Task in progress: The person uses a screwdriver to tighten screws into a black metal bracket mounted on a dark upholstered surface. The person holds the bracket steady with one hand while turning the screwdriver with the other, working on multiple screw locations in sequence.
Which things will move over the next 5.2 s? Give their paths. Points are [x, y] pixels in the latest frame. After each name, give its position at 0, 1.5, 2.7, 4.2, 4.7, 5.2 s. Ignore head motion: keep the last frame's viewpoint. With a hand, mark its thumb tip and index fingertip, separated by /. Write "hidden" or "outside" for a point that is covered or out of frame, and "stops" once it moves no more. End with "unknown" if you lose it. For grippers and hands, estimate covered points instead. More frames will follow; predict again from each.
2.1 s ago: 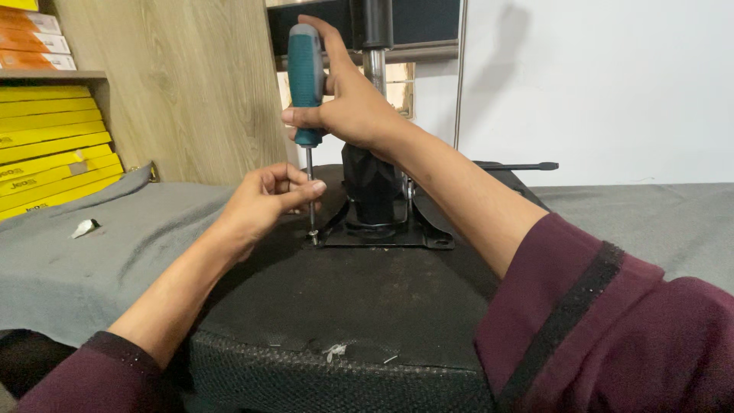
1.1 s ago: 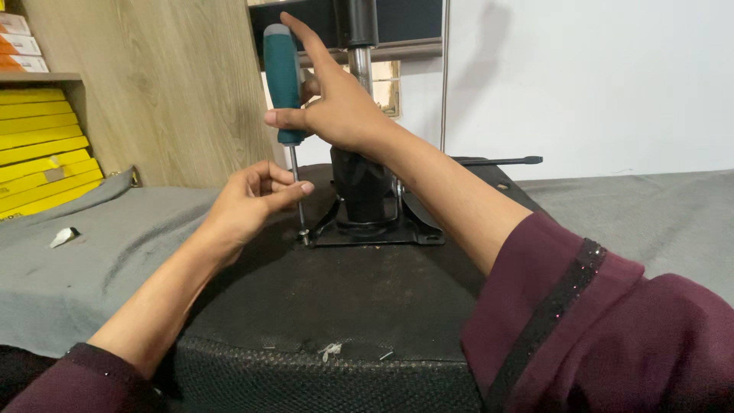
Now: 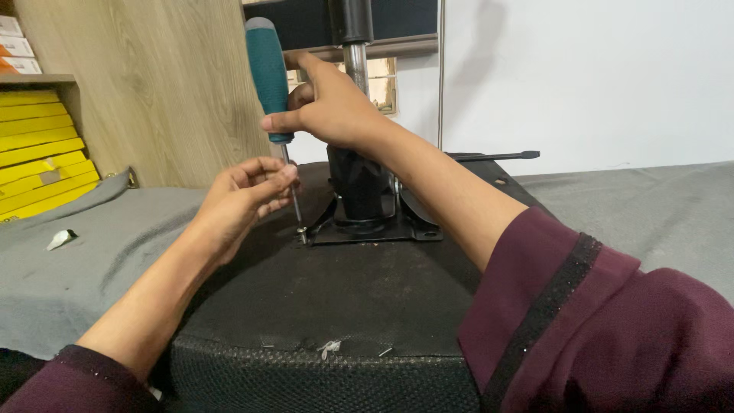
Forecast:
left hand: [288, 174]/[293, 172] [296, 180]/[289, 175] [295, 176]/[310, 168] [287, 165]/[299, 174] [296, 175]/[294, 178] [292, 180]/[303, 176]
right hand: [268, 128]/[281, 60] [270, 129]/[286, 66] [277, 122]/[280, 78] [263, 122]/[270, 108] [263, 129]/[271, 107] [266, 127]/[278, 101]

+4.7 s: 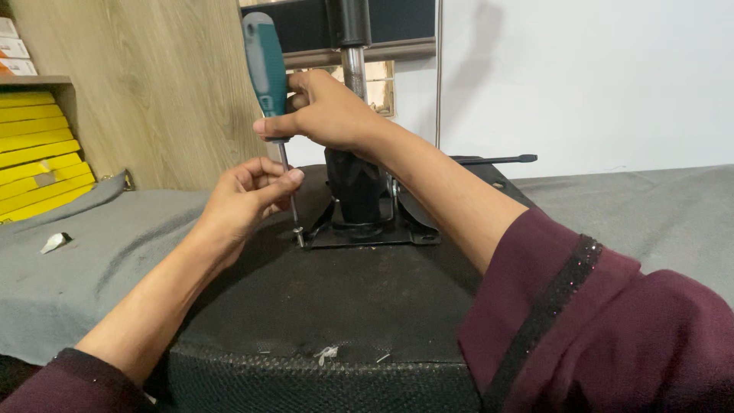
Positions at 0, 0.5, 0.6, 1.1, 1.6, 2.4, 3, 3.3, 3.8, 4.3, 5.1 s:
left hand: [294, 176]/[293, 179] [290, 181]/[302, 177] [294, 183]/[297, 181] [288, 178]/[302, 178] [287, 181]/[300, 174] [298, 184]/[300, 186] [290, 180]/[294, 183] [287, 181]/[299, 178] [294, 185]/[303, 186] [297, 202]/[305, 185] [295, 236]/[305, 219]
right hand: [262, 130]/[270, 108] [264, 128]/[276, 102] [259, 130]/[274, 102] [270, 128]/[275, 106] [271, 125]/[281, 86] [263, 123]/[274, 103] [269, 119]/[277, 79] [265, 123]/[280, 78] [266, 121]/[268, 83] [279, 113]/[275, 78] [272, 115]/[277, 71]

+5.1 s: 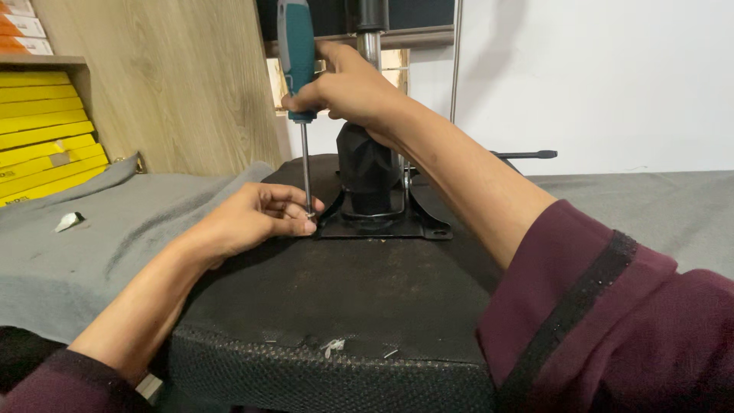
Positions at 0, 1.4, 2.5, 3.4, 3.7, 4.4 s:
teal and grey screwdriver: [300, 88] [286, 87] [298, 89] [354, 83] [396, 82] [539, 164]
silver screw: [311, 220] [306, 221] [301, 218] [307, 192] [334, 180] [503, 219]
left hand: [307, 228]/[317, 211] [313, 229]/[297, 233] [303, 222]/[314, 193] [302, 197]/[303, 157] [324, 179]/[331, 145] [483, 222]/[487, 181]
right hand: [289, 105]/[294, 59] [274, 103]/[281, 79] [292, 96]/[301, 51] [336, 47]/[339, 61] [365, 95]/[364, 69] [517, 194]/[503, 149]

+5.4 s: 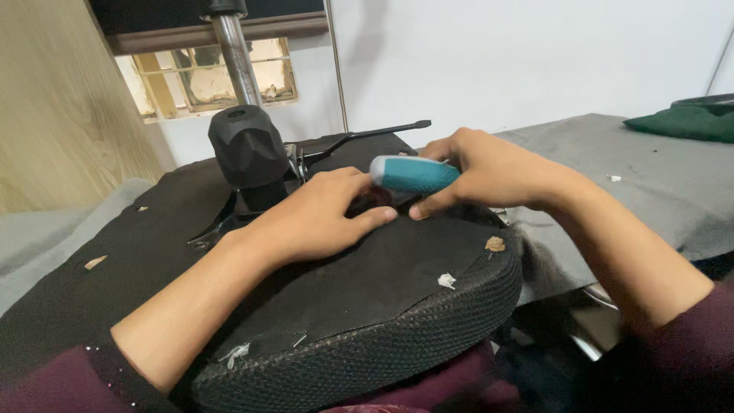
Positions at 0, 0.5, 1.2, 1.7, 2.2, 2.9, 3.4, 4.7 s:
teal and grey screwdriver: [442, 178] [493, 155] [458, 151] [346, 186] [325, 187] [252, 189] [230, 191] [416, 58]
black metal chair bracket with knob and gas lift: [262, 180] [262, 180] [262, 180] [256, 173] [234, 172] [168, 184] [158, 187] [164, 182]
left hand: [389, 216]/[382, 197] [430, 250]/[404, 198] [348, 147]/[347, 108] [286, 172]/[213, 137] [260, 169]/[226, 156] [197, 164]/[163, 163] [185, 160]/[130, 160] [393, 191]/[405, 170]
right hand: [419, 217]/[418, 182] [473, 178]/[483, 161] [436, 183]/[444, 162] [330, 226]/[332, 193] [296, 225]/[317, 188] [226, 225]/[251, 189] [205, 226]/[226, 190] [399, 46]/[404, 21]

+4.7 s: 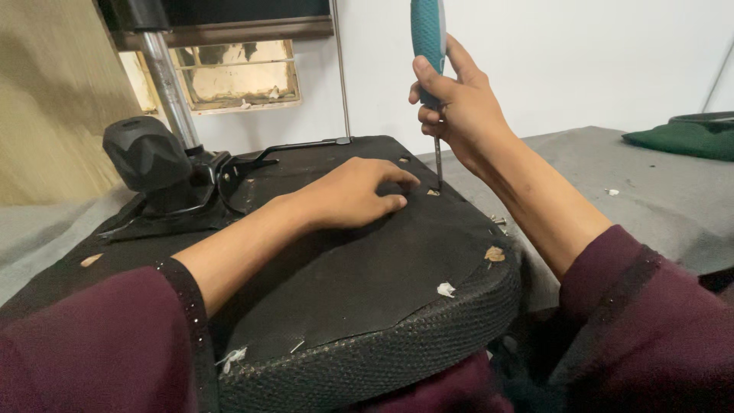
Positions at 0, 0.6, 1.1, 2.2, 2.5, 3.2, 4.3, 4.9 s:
left hand: [402, 203]/[414, 183] [438, 165]/[440, 173] [443, 164]/[438, 175] [448, 167]/[434, 171] [448, 163]/[450, 163] [442, 155]/[449, 170] [437, 157]/[441, 162] [441, 159]/[451, 164]
right hand: [415, 63]/[421, 38] [424, 64]/[419, 60] [438, 75]/[423, 94] [428, 107]/[441, 103] [448, 103]/[434, 115] [441, 97]/[428, 115] [427, 114]/[436, 114] [448, 110]/[429, 120]

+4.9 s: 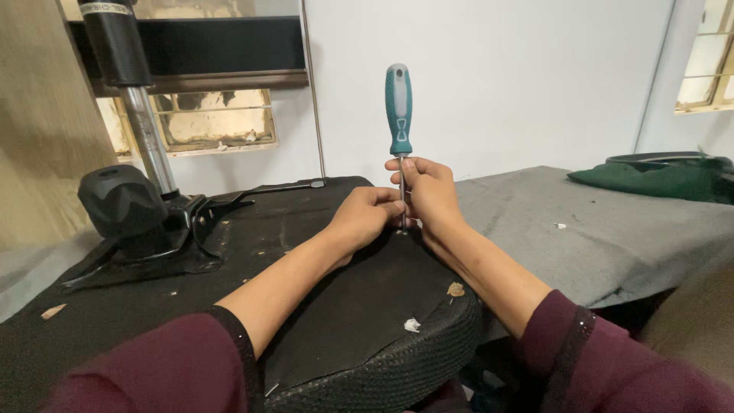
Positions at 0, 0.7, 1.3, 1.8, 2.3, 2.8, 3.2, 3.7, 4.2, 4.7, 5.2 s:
teal and grey screwdriver: [400, 138] [399, 141] [395, 139] [393, 138] [386, 139] [380, 141] [385, 139] [396, 137] [403, 139] [401, 134] [396, 135]
left hand: [402, 205]/[412, 209] [407, 209]/[413, 208] [409, 205]/[418, 211] [405, 203]/[414, 209] [397, 209]/[404, 211] [404, 232]/[403, 222] [403, 231]/[398, 227] [407, 225]/[398, 223] [406, 208]/[402, 214] [403, 198]/[405, 207] [400, 202]/[401, 209]
right hand: [406, 162]/[390, 170] [406, 163]/[395, 173] [402, 162]/[393, 171] [393, 161]/[397, 165] [391, 161]/[385, 172] [387, 164]/[385, 171] [384, 169]/[384, 173] [398, 164]/[389, 171] [400, 163]/[392, 169] [398, 162]/[388, 166] [393, 165]/[384, 167]

